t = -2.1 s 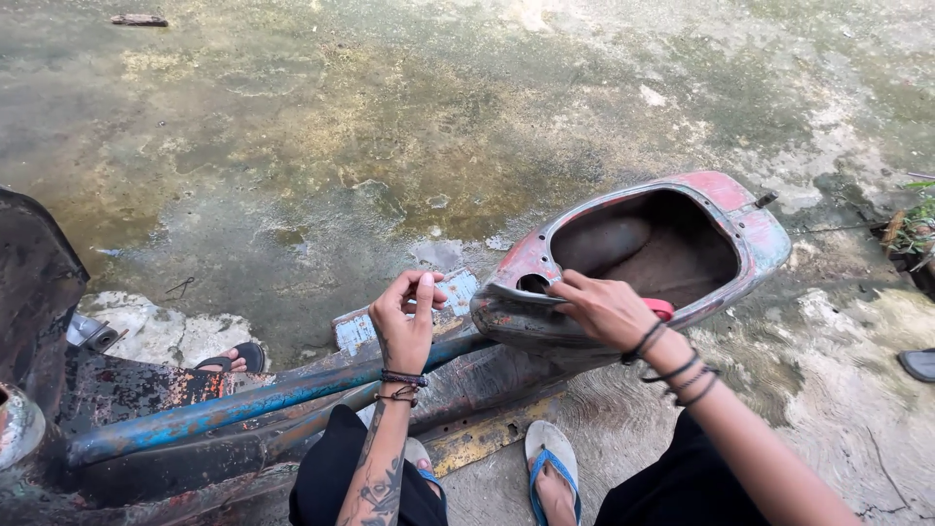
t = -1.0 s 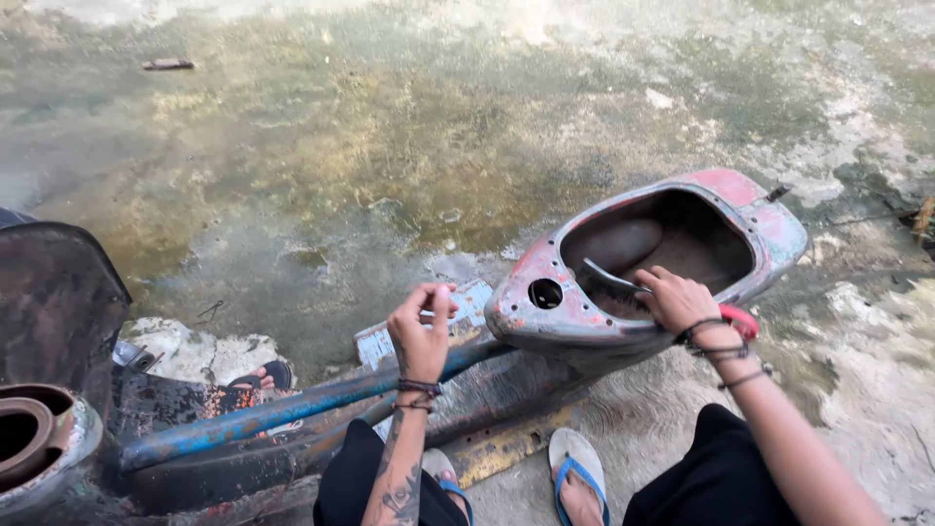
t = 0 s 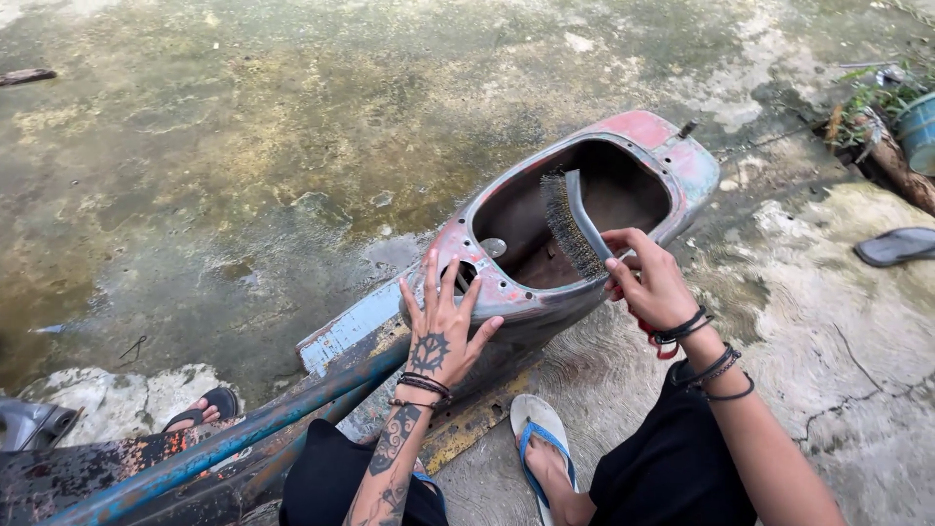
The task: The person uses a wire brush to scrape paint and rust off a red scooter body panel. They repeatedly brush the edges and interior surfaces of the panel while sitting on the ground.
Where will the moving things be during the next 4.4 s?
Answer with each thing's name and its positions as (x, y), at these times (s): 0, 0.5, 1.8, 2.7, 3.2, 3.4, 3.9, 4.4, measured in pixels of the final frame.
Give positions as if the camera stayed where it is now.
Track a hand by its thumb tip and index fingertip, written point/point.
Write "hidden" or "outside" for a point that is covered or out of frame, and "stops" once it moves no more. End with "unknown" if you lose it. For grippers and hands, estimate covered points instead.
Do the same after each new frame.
wire brush with red handle: (603, 254) (689, 242) (640, 262) (654, 250) (700, 193) (723, 171) (684, 252) (688, 267)
left hand: (505, 318)/(479, 284) (539, 335)/(522, 297) (471, 295)/(459, 276) (465, 289)/(453, 273) (444, 300)/(433, 278) (429, 307)/(419, 284) (438, 307)/(428, 288) (439, 310)/(429, 290)
right hand: (611, 259)/(601, 236) (696, 257)/(693, 241) (627, 261)/(647, 273) (642, 250)/(663, 264) (687, 187)/(722, 194) (721, 170)/(740, 189) (704, 258)/(693, 255) (700, 277)/(692, 269)

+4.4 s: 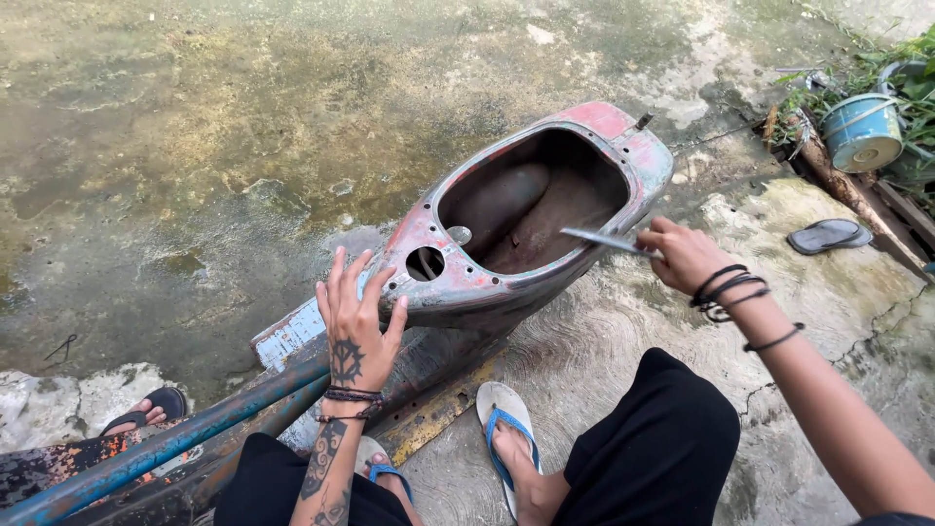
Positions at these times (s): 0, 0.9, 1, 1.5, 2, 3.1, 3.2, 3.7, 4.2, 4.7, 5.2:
wire brush with red handle: (643, 251) (488, 323) (480, 307) (480, 376) (491, 315) (499, 378) (493, 350) (480, 336) (474, 343) (467, 390) (458, 362)
left hand: (403, 295)/(393, 274) (382, 263)/(382, 245) (390, 268)/(382, 243) (391, 267)/(382, 244) (389, 264)/(383, 242) (390, 267)/(384, 243) (390, 267)/(384, 244) (391, 263)/(383, 242) (387, 266)/(382, 245) (386, 267)/(382, 244) (388, 268)/(372, 240)
right hand: (654, 261)/(647, 253) (491, 354)/(501, 313) (484, 338)/(492, 296) (481, 409)/(491, 373) (494, 334)/(499, 311) (497, 414)/(495, 408) (493, 385)/(489, 381) (478, 355)/(468, 378) (475, 371)/(462, 387) (471, 411)/(467, 430) (458, 382)/(450, 393)

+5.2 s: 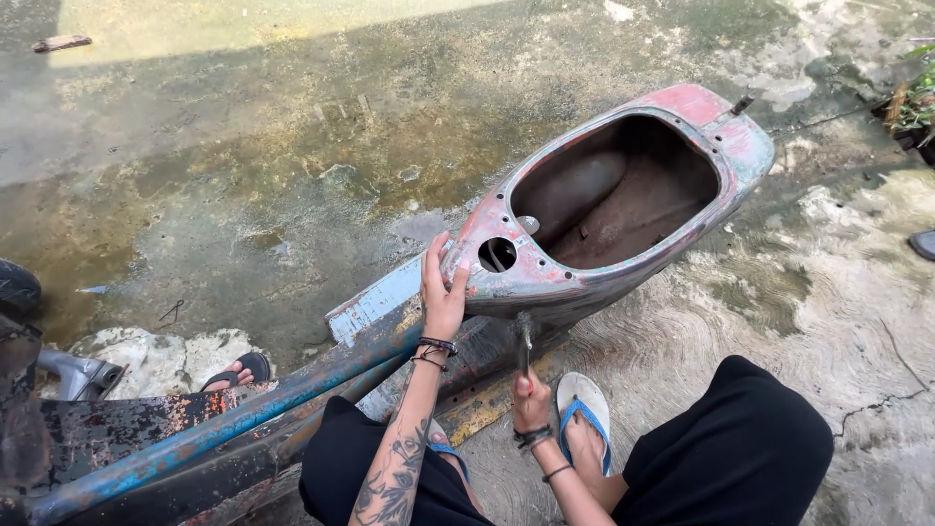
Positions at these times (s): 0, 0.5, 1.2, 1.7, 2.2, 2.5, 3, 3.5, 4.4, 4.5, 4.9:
wire brush with red handle: (524, 358) (526, 323) (500, 321) (515, 379) (510, 350) (504, 386) (547, 343) (549, 344) (525, 351) (478, 362) (423, 324)
left hand: (463, 263)/(448, 234) (465, 263)/(448, 234) (427, 252)/(448, 232) (409, 244)/(439, 231) (410, 243)/(437, 233) (419, 248)/(441, 234) (427, 248)/(453, 237) (412, 248)/(449, 238) (446, 338)/(456, 323) (457, 347)/(462, 340) (413, 281)/(417, 300)
right hand: (524, 379)/(514, 388) (529, 351)/(518, 362) (505, 352)/(504, 368) (519, 402)/(520, 398) (510, 373)/(508, 372) (514, 400)/(532, 404) (561, 361)/(572, 353) (563, 362)/(575, 345) (541, 394)/(543, 374) (496, 402)/(500, 372) (575, 279)/(583, 242)

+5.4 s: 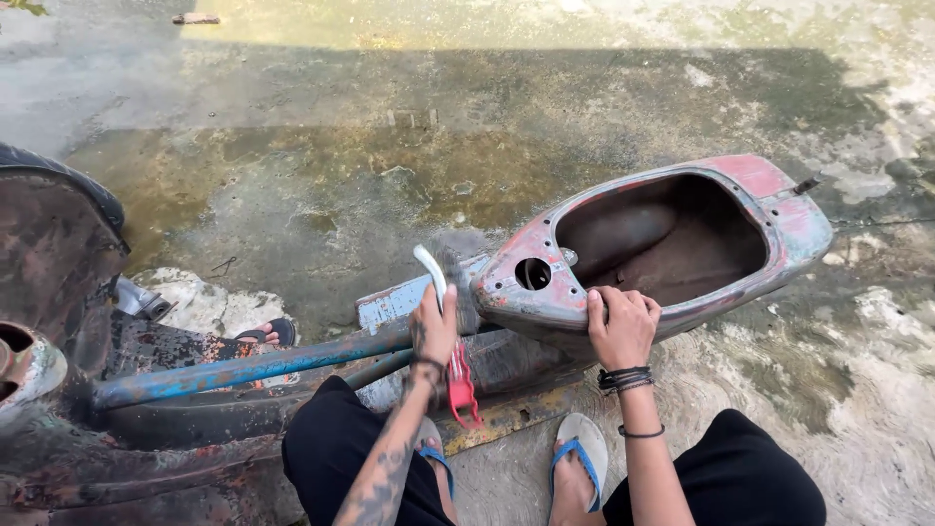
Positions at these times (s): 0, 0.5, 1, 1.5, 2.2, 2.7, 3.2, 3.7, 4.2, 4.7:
wire brush with red handle: (449, 324) (455, 347) (454, 302) (459, 330) (459, 325) (452, 292) (446, 304) (452, 316) (453, 327) (442, 307)
left hand: (452, 288)/(448, 300) (454, 306)/(451, 320) (455, 266)/(451, 273) (458, 293)/(457, 298) (453, 288)/(462, 300) (452, 256)/(452, 261) (453, 271)/(451, 287) (453, 296)/(458, 306) (458, 298)/(454, 314) (449, 266)/(444, 291)

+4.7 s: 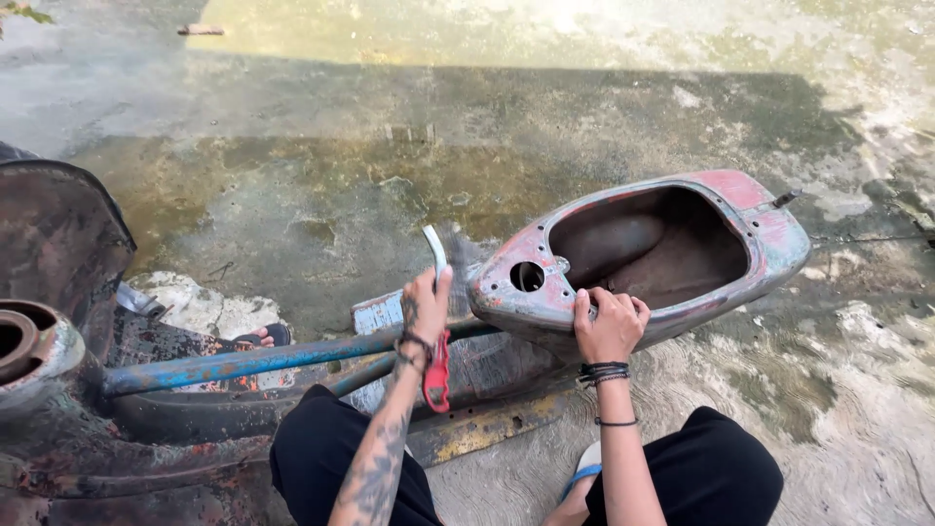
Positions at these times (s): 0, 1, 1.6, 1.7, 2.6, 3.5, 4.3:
wire brush with red handle: (440, 307) (438, 305) (444, 321) (441, 311) (447, 313) (442, 300) (436, 286)
left hand: (448, 267)/(442, 292) (443, 265)/(439, 292) (440, 284)/(440, 312) (440, 273)/(437, 300) (446, 279)/(446, 307) (456, 258)/(449, 282) (457, 253)/(446, 279)

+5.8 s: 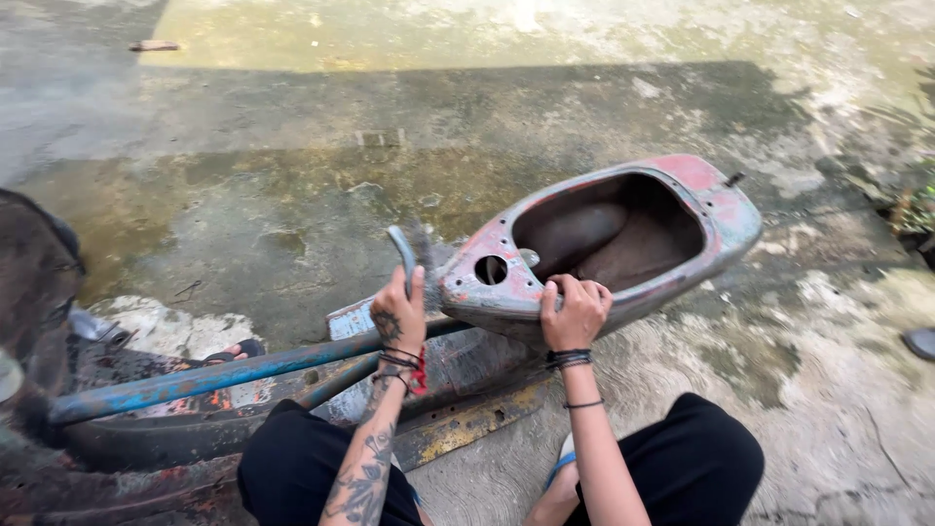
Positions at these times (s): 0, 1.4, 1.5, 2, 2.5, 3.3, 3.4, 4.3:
wire brush with red handle: (413, 300) (412, 343) (409, 367) (472, 345) (481, 321) (464, 284) (461, 299) (477, 248)
left hand: (419, 268)/(410, 283) (421, 305)/(414, 326) (419, 328)/(413, 348) (469, 308)/(465, 337) (421, 286)/(432, 270) (420, 294)/(438, 271) (418, 293)/(436, 270) (453, 289)/(438, 265)
right hand: (550, 285)/(550, 285) (552, 285)/(552, 288) (550, 284)/(552, 284) (476, 390)/(503, 352) (480, 354)/(487, 335) (460, 310)/(469, 296) (459, 331)/(467, 313) (479, 264)/(468, 237)

